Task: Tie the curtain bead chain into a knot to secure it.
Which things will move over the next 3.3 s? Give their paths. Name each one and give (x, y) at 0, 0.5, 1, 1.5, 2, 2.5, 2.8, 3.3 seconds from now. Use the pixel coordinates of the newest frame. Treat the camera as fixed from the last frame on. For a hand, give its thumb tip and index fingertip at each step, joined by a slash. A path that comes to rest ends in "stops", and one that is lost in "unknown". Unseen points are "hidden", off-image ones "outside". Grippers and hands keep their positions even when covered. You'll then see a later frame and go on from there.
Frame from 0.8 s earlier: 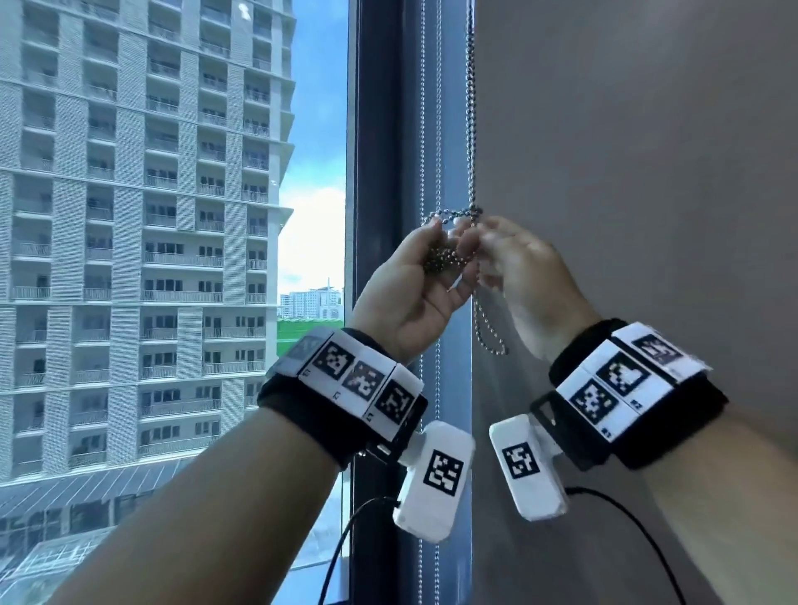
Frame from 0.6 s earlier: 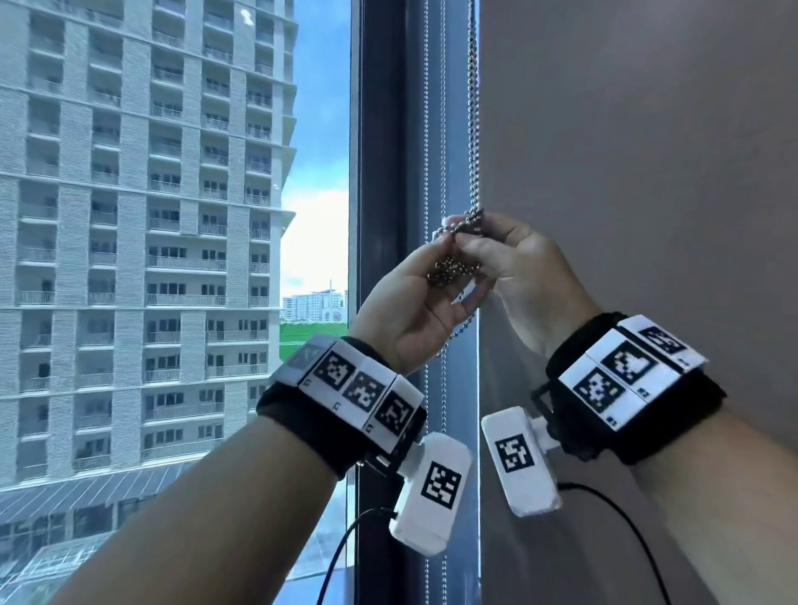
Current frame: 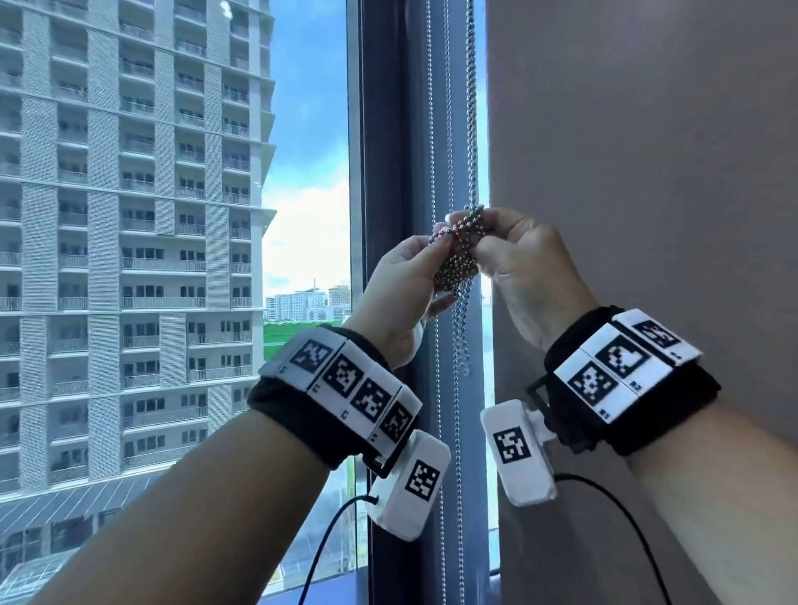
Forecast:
metal curtain bead chain: (461, 244) (454, 237) (476, 237) (462, 240) (473, 259) (470, 260) (460, 264) (454, 270)
left hand: (450, 236)/(457, 249) (441, 224)/(453, 235) (454, 235)/(451, 258) (441, 240)/(448, 262) (480, 239)/(461, 230) (484, 278)/(476, 242) (481, 289)/(458, 245) (476, 318)/(438, 269)
right hand: (469, 249)/(447, 225) (449, 235)/(455, 224) (519, 202)/(479, 219) (518, 229)/(492, 278) (498, 292)/(491, 317) (437, 383)/(461, 367) (420, 394)/(439, 383) (412, 452)/(407, 431)

